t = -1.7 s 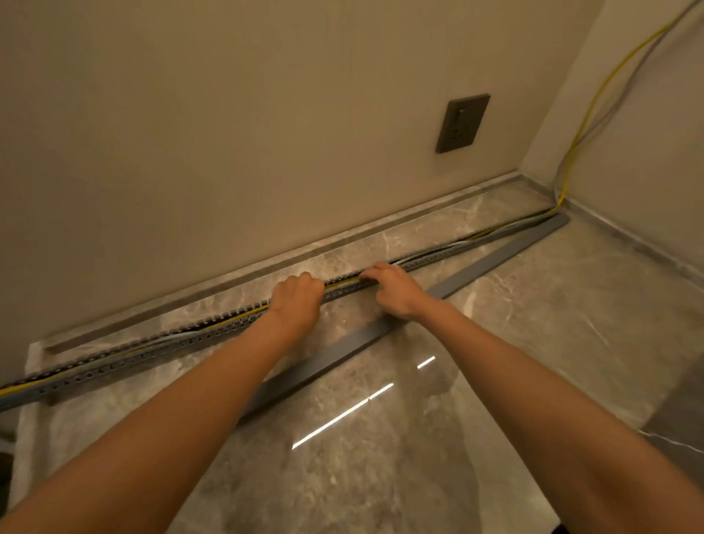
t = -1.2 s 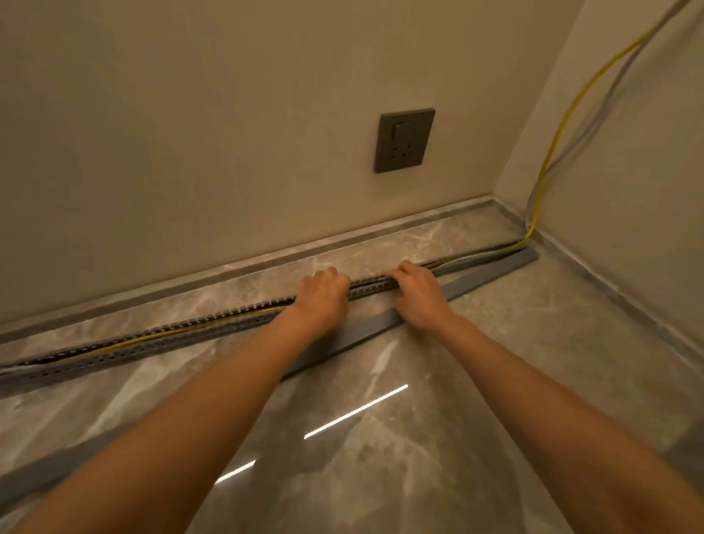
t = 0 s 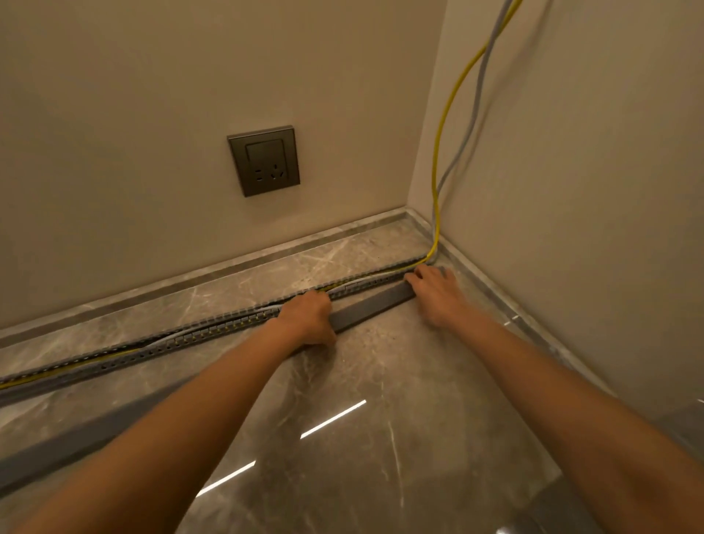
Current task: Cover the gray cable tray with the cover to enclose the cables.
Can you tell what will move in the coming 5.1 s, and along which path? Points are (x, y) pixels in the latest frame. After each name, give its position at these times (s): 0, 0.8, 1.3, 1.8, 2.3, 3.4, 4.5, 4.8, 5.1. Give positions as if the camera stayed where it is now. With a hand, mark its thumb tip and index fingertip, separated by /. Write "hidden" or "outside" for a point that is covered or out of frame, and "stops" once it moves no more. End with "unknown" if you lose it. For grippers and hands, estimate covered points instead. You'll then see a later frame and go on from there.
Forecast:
gray slotted cable tray: (187, 338) (241, 322) (253, 317) (256, 317) (257, 317) (264, 318) (241, 320) (221, 325) (219, 326)
long gray tray cover: (165, 399) (254, 335) (261, 323) (264, 325) (265, 325) (273, 328) (251, 330) (232, 336) (228, 337)
left hand: (333, 336)/(322, 309) (387, 276)/(381, 267) (390, 277)/(382, 264) (394, 277)/(389, 268) (395, 279)/(390, 269) (395, 282)/(389, 278) (363, 295)/(354, 284) (336, 305)/(324, 293) (335, 301)/(326, 293)
right hand: (423, 293)/(409, 274) (416, 271)/(411, 264) (412, 272)/(415, 265) (415, 280)/(415, 270) (418, 282)/(415, 269) (423, 284)/(416, 274) (402, 286)/(400, 276) (361, 299)/(363, 291) (359, 298)/(362, 290)

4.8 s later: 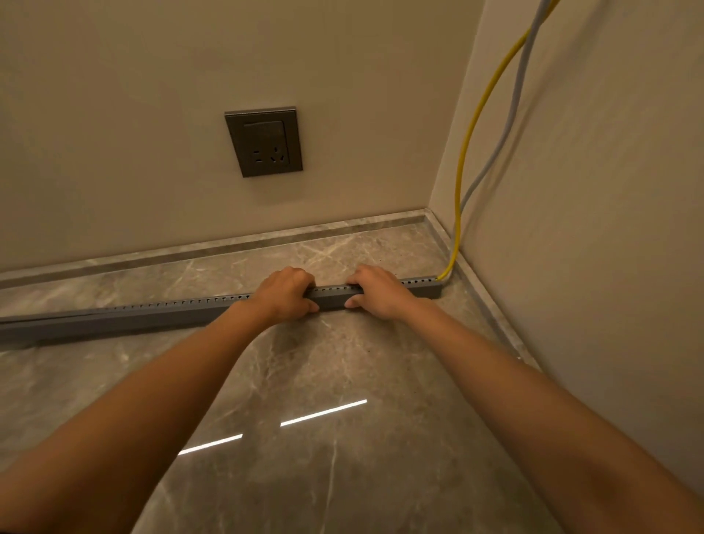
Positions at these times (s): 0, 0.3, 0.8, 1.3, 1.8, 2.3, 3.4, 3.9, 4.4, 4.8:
gray slotted cable tray: (204, 302) (200, 302) (168, 305) (159, 305) (102, 311) (101, 312) (113, 310) (118, 314) (104, 317) (79, 317)
long gray tray cover: (204, 315) (200, 315) (156, 318) (153, 319) (74, 327) (87, 327) (99, 326) (124, 326) (109, 329) (83, 331)
left hand: (317, 303)/(310, 288) (317, 299)/(313, 289) (265, 312)/(265, 293) (258, 305)/(260, 291) (193, 317)/(192, 300) (191, 314)/(190, 302) (198, 315)/(203, 295) (113, 332)/(118, 312) (96, 326)/(100, 316) (67, 335)/(70, 321)
right hand: (344, 302)/(352, 294) (344, 301)/(350, 292) (313, 305)/(321, 291) (284, 306)/(290, 293) (224, 312)/(236, 299) (218, 312)/(229, 301) (245, 312)/(252, 292) (158, 324)/(176, 308) (122, 328)/(141, 313) (95, 333)/(117, 314)

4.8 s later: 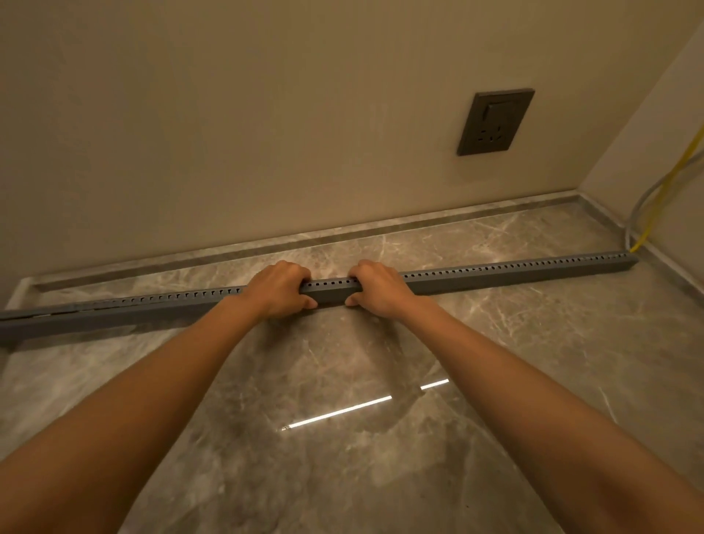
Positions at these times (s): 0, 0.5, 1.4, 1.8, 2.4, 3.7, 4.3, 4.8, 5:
gray slotted cable tray: (321, 284) (308, 286) (323, 285) (336, 285) (308, 289) (252, 292) (226, 294) stops
long gray tray cover: (326, 296) (309, 297) (334, 298) (344, 296) (309, 302) (252, 306) (227, 307) stops
yellow and gray cables: (671, 176) (671, 176) hidden hidden outside (45, 333) (68, 382) (72, 379) (77, 379)
left hand: (316, 300)/(307, 288) (291, 298)/(283, 290) (233, 306)/(226, 299) (240, 305)/(236, 299) (165, 313)/(162, 302) (93, 313)/(93, 305) outside outside/(2, 310) (2, 329)/(10, 311)
right hand: (344, 297)/(350, 281) (316, 296)/(323, 288) (254, 305)/(261, 294) (262, 304)/(270, 296) (193, 312)/(205, 302) (114, 318)/(128, 307) (20, 324)/(51, 311) (24, 321)/(51, 311) (36, 326)/(54, 304)

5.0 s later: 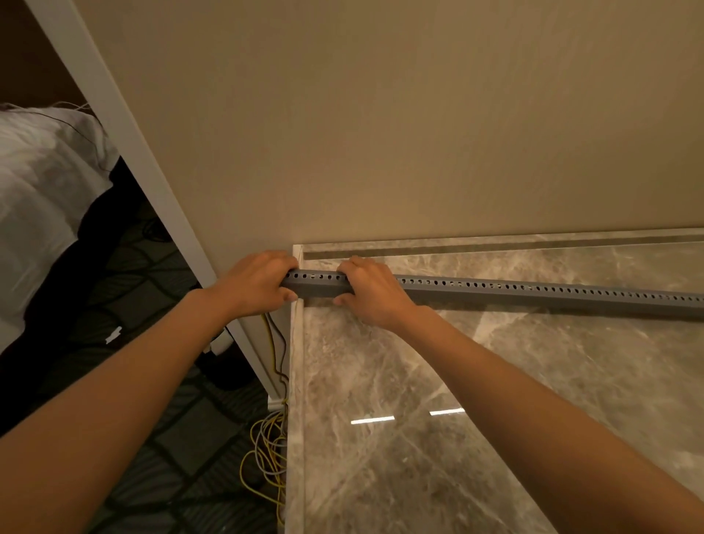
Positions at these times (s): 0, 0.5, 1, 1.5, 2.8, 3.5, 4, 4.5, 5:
gray slotted cable tray: (544, 290) (536, 291) (548, 291) (564, 294) (615, 297) (626, 278) (622, 285) (666, 295) (653, 273)
long gray tray cover: (544, 302) (536, 304) (548, 304) (563, 306) (614, 308) (624, 289) (622, 274) (665, 283) (652, 263)
yellow and gray cables: (276, 344) (275, 347) (278, 347) (273, 308) outside outside outside outside outside
left hand: (298, 291)/(295, 275) (279, 293)/(290, 281) (342, 289)/(334, 268) (397, 291)/(397, 278) (616, 308)/(597, 289) (628, 281)/(628, 266) (623, 276)/(612, 263) (661, 289)/(653, 265) (640, 274)/(635, 259)
right hand: (333, 294)/(338, 275) (334, 289)/(338, 276) (392, 297)/(398, 279) (420, 298)/(425, 280) (665, 314)/(669, 297) (694, 295)/outside outside/(703, 279) outside outside

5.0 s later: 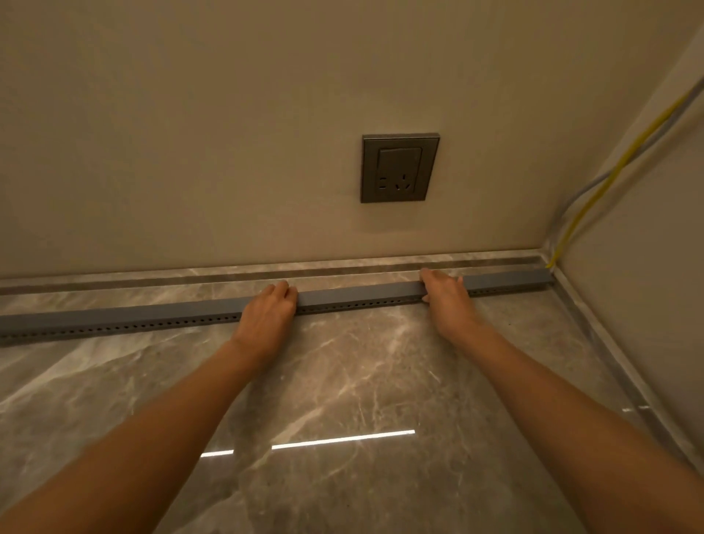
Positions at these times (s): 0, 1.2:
gray slotted cable tray: (299, 309) (323, 286)
long gray tray cover: (299, 298) (322, 274)
yellow and gray cables: (614, 174) (602, 184)
left hand: (282, 310)/(288, 293) (305, 272)/(304, 269)
right hand: (436, 301)/(421, 288) (413, 278)/(415, 256)

